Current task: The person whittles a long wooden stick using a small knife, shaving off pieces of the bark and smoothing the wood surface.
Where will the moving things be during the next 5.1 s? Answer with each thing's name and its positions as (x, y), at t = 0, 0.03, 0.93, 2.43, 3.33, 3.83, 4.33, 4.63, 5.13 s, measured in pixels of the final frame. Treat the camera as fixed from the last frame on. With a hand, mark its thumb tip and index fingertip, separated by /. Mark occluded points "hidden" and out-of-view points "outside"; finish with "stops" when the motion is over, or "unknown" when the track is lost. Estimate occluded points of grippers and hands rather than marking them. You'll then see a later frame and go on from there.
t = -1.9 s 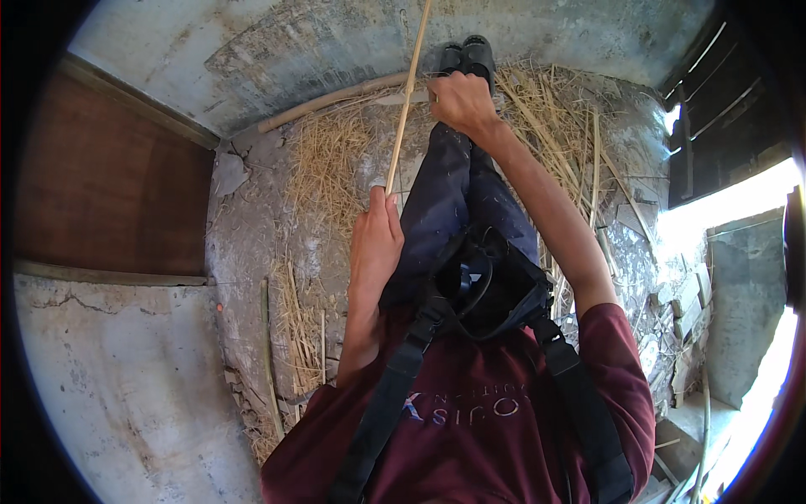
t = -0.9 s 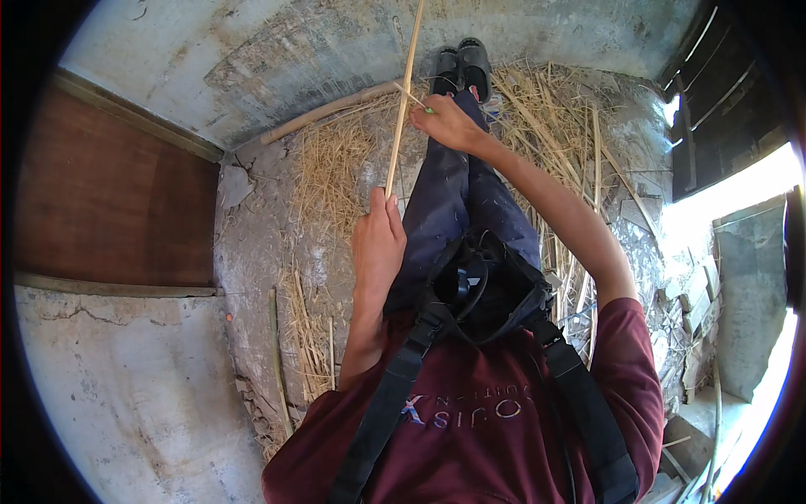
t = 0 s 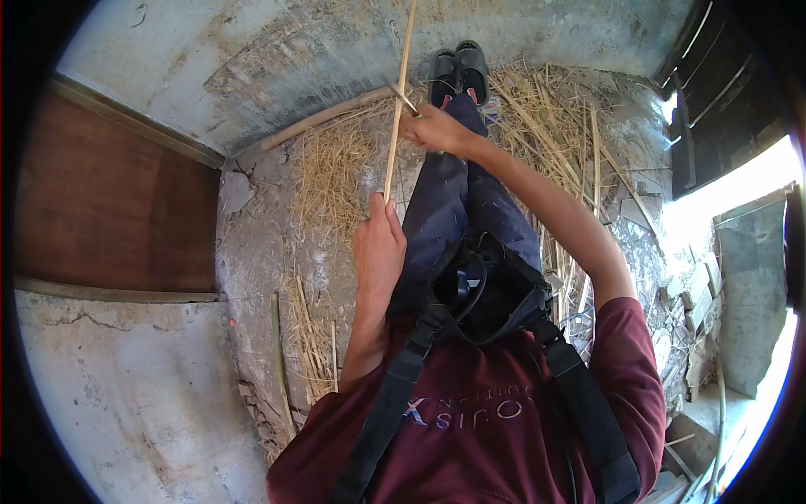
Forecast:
long wooden stick: (398, 103) (399, 105) (428, 102) (462, 126) (485, 138) (508, 126) (488, 126) (479, 129) (485, 150)
small green-handled knife: (409, 106) (413, 109) (471, 62) (452, 156) (515, 121) (533, 129) (566, 124) (569, 130) (544, 115)
left hand: (393, 203)/(386, 206) (393, 203)/(385, 206) (398, 208)/(392, 214) (421, 239)/(415, 246) (429, 252)/(425, 257) (433, 250)/(433, 262) (414, 247)/(421, 267) (408, 243)/(420, 267) (415, 244)/(435, 262)
right hand: (408, 123)/(415, 131) (415, 118)/(422, 123) (461, 75)/(448, 79) (468, 157)/(459, 144) (490, 155)/(483, 130) (511, 149)/(510, 130) (544, 135)/(534, 119) (548, 138)/(548, 131) (507, 123)/(500, 111)

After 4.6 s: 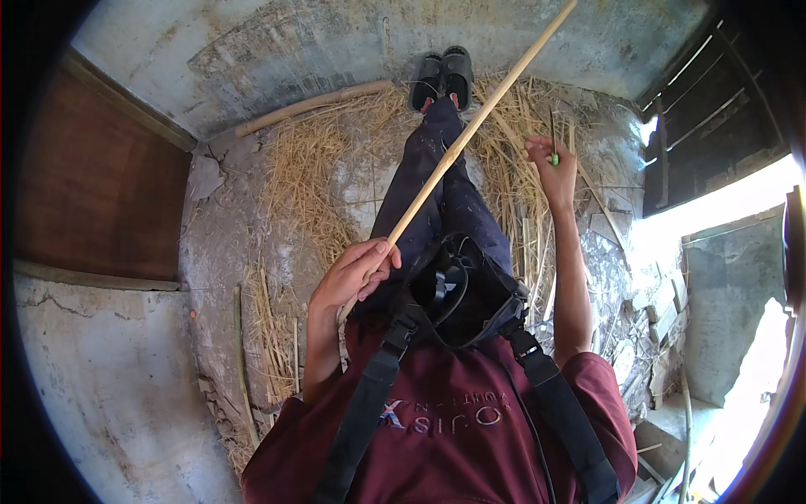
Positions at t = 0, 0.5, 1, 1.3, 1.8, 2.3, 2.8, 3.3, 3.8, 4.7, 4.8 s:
long wooden stick: (469, 132) (474, 153) (467, 123) (452, 148) (444, 151) (454, 147) (453, 147) (474, 144) (482, 143) stops
small green-handled knife: (553, 142) (536, 125) (502, 121) (494, 136) (458, 183) (432, 212) (437, 204) (429, 207) (428, 218) (427, 223) (426, 225)
left hand: (385, 240)/(395, 266) (394, 243)/(411, 262) (413, 214)/(409, 196) (422, 198)/(430, 211) (413, 199)/(435, 204) (422, 215)/(428, 206) (420, 216)/(432, 207) (408, 212)/(430, 215) (416, 225)/(421, 210) (421, 233)/(429, 206) (419, 236)/(426, 208)
right hand: (532, 148)/(532, 141) (499, 128)/(492, 116) (457, 137)/(456, 122) (454, 156)/(456, 126) (470, 197)/(482, 168) (441, 229)/(451, 205) (443, 223)/(458, 206) (439, 226)/(450, 210) (433, 237)/(452, 224) (436, 246)/(453, 229) (435, 247)/(452, 231)

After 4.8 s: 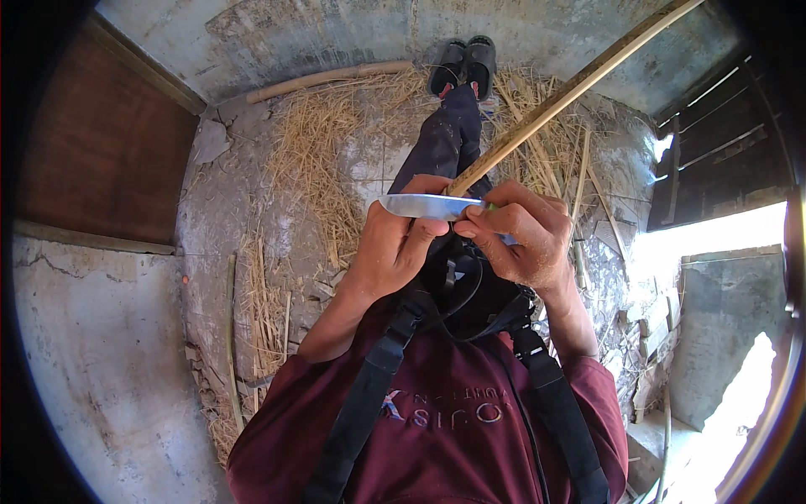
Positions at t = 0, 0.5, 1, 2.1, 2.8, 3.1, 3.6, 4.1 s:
long wooden stick: (514, 137) (521, 144) (507, 137) (502, 136) (490, 137) (494, 140) (484, 139) (471, 143)
small green-handled knife: (451, 208) (446, 214) (448, 205) (448, 202) (462, 203) (463, 202) (499, 161) (481, 179)
left hand: (444, 219)/(449, 191) (449, 226)/(444, 206) (442, 215)/(446, 209) (440, 212)/(445, 208) (445, 208)/(452, 195) (446, 207)/(457, 204) (438, 193)/(456, 210) (428, 182)/(443, 211)
right hand: (456, 232)/(477, 218) (454, 235)/(477, 224) (455, 228)/(477, 219) (452, 223)/(471, 215) (476, 218)/(486, 195) (476, 217)/(493, 194) (499, 184)/(518, 164) (490, 194)/(494, 167)

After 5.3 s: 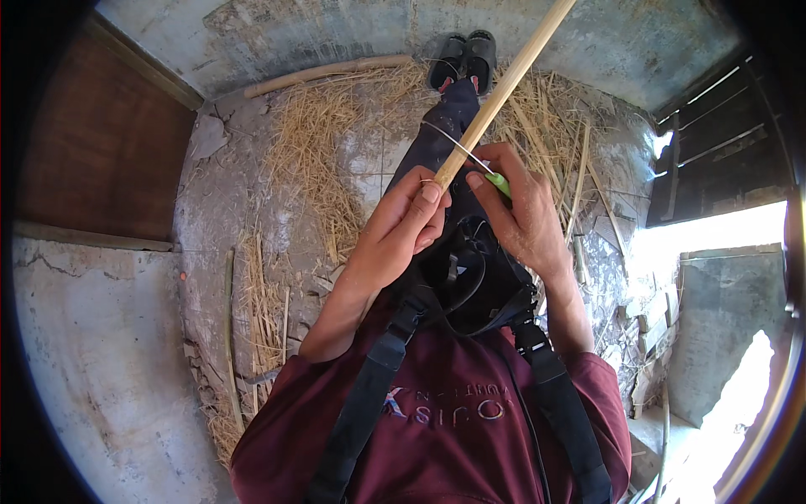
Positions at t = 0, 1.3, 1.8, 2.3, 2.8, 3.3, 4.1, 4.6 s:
long wooden stick: (471, 136) (482, 133) (488, 149) (473, 152) (480, 146) (475, 152) (464, 135) (465, 123)
small green-handled knife: (476, 160) (485, 161) (469, 200) (452, 220) (488, 162) (486, 152) (461, 154) (499, 76)
left hand: (435, 183)/(445, 206) (443, 192)/(457, 187) (454, 229)/(450, 216) (465, 243)/(450, 226) (464, 240)/(442, 232) (465, 241)/(441, 238) (455, 234)/(432, 230) (446, 231)/(426, 225)
right hand: (479, 183)/(479, 160) (505, 178)/(497, 159) (487, 204)/(474, 179) (465, 216)/(456, 193) (506, 174)/(494, 155) (490, 168)/(474, 150) (482, 165)/(459, 142) (492, 112)/(489, 108)

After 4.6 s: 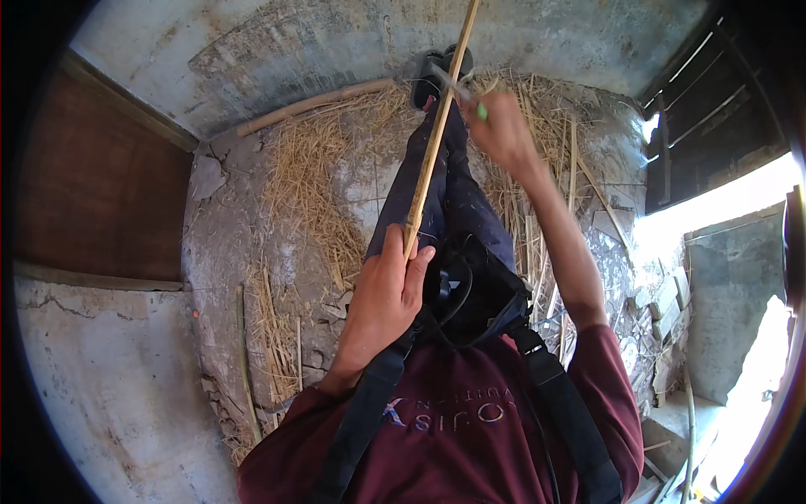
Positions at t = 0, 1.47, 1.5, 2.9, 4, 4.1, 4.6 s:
long wooden stick: (433, 146) (417, 142) (420, 142) (378, 155) (417, 149) (411, 146) (380, 137)
small green-handled knife: (463, 93) (438, 124) (445, 102) (468, 106) (442, 95) (432, 89) (379, 173)
left hand: (428, 251)/(410, 248) (412, 241)/(401, 242) (413, 247)/(400, 245) (383, 208)/(388, 231) (428, 245)/(394, 263) (424, 245)/(393, 261) (408, 242)/(379, 262)
right hand: (462, 130)/(459, 126) (454, 132)/(451, 127) (459, 112)/(457, 107) (468, 115)/(467, 117) (440, 122)/(432, 120) (437, 123)/(430, 121) (403, 170)/(393, 160)

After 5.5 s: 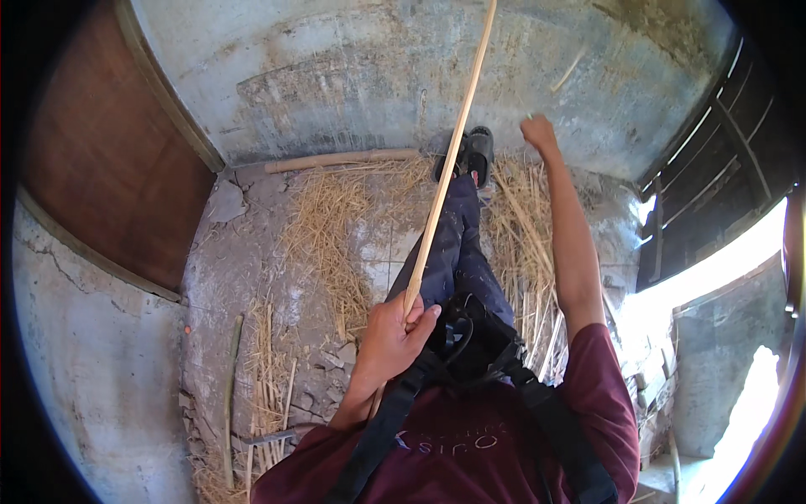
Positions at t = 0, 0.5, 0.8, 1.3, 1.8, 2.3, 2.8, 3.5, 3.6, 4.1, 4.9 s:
long wooden stick: (437, 205) (430, 214) (444, 213) (453, 213) (452, 206) (460, 192) (439, 172) (422, 193) (427, 200) stops
small green-handled knife: (531, 118) (486, 194) (496, 151) (482, 191) (457, 237) (455, 205) (437, 189) (451, 198) (436, 229) (428, 222) (459, 126)
left hand: (432, 309)/(406, 320) (434, 306)/(400, 312) (423, 294)/(419, 308) (420, 288)/(427, 298) (428, 269)/(435, 278) (434, 277)/(425, 280) (417, 277)/(410, 281) (396, 285)/(399, 297) (404, 280)/(409, 296) (417, 274)/(420, 296) (409, 283)/(411, 306)
right hand: (511, 124)/(516, 132) (470, 189)/(444, 175) (466, 164)/(448, 164) (463, 206)/(442, 195) (465, 243)/(455, 234) (469, 214)/(463, 207) (455, 198)/(449, 191) (459, 207)/(460, 206) (449, 233)/(448, 230) (450, 223)/(446, 221) (463, 140)/(456, 136)

